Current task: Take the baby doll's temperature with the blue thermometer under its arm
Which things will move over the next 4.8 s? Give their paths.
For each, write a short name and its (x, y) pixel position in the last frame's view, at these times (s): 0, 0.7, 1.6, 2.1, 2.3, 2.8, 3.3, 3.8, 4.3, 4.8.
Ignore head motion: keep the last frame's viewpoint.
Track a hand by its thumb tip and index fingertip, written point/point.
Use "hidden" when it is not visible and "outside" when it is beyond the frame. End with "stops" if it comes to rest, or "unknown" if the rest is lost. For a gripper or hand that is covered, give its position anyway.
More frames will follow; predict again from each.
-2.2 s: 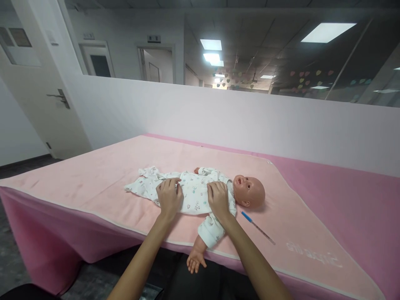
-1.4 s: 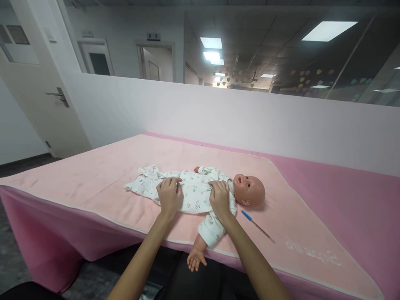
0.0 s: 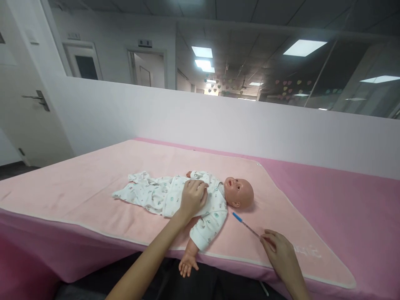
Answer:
blue-tipped thermometer: (248, 227) (242, 221) (277, 205) (322, 184) (238, 188) (246, 228) (241, 225) stops
left hand: (205, 189)/(208, 187) (216, 190)/(217, 190) (215, 189)/(217, 191) (216, 190)/(218, 190) (215, 189)/(217, 189) (215, 189)/(216, 188) (214, 190)/(215, 190) (213, 191)/(213, 190) (212, 188)/(213, 189) (212, 186)/(214, 187)
right hand: (263, 236)/(262, 238) (243, 211)/(245, 222) (255, 180)/(243, 191) (292, 172)/(261, 182) (260, 183)/(248, 192) (244, 229)/(241, 227) (237, 228)/(237, 222) (211, 186)/(206, 185) (215, 189)/(211, 184) (215, 189)/(211, 183)

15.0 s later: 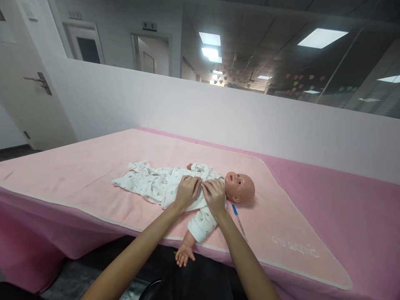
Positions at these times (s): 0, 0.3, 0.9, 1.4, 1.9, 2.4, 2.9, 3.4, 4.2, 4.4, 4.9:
left hand: (199, 182)/(202, 183) (200, 183)/(202, 184) (185, 184)/(187, 185) (185, 183)/(188, 184) (182, 183)/(186, 183) (184, 184)/(188, 185) (176, 172)/(176, 167) (216, 184)/(217, 181) (199, 162)/(202, 157) (200, 168)/(203, 164) (199, 170)/(206, 167)
right hand: (204, 186)/(201, 185) (205, 185)/(204, 184) (207, 184)/(204, 183) (190, 186)/(186, 184) (187, 185)/(183, 181) (189, 183)/(185, 180) (223, 200)/(217, 195) (252, 231)/(248, 231) (221, 173)/(219, 179) (220, 174)/(216, 178) (219, 180)/(214, 179)

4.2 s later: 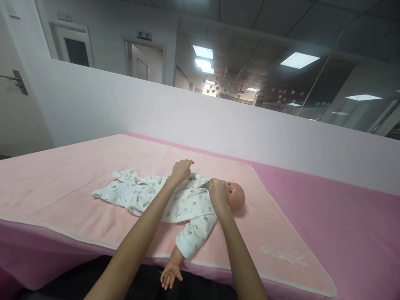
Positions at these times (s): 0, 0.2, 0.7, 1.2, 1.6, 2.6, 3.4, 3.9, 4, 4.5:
left hand: (190, 171)/(194, 166) (192, 177)/(195, 173) (191, 179)/(198, 176) (190, 181)/(198, 179) (190, 181)/(198, 177) stops
right hand: (212, 182)/(210, 188) (211, 183)/(207, 187) (211, 189)/(205, 189) (234, 181)/(230, 182) (242, 183)/(228, 186) (238, 185)/(235, 184) (239, 186)/(233, 185) stops

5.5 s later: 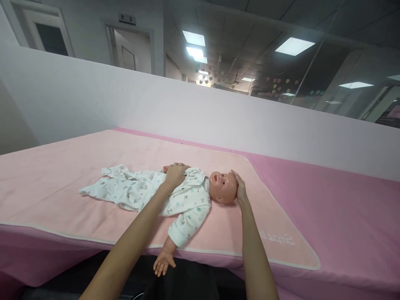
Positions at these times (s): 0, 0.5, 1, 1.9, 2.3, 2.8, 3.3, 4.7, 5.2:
blue-tipped thermometer: hidden hidden hidden hidden hidden hidden hidden (227, 199) (237, 222)
left hand: (181, 174)/(190, 169) (182, 174)/(190, 169) (182, 174)/(190, 169) (182, 174)/(190, 169) (182, 174)/(190, 169) (182, 175)/(190, 168) (198, 177)/(199, 173) (201, 183)/(202, 181) (199, 178)/(200, 180)
right hand: (236, 174)/(231, 172) (233, 175)/(227, 176) (233, 175)/(227, 176) (233, 175)/(227, 176) (233, 175)/(227, 177) (233, 176)/(228, 176) (233, 174)/(228, 175) (244, 207)/(240, 206) (216, 195)/(210, 197)

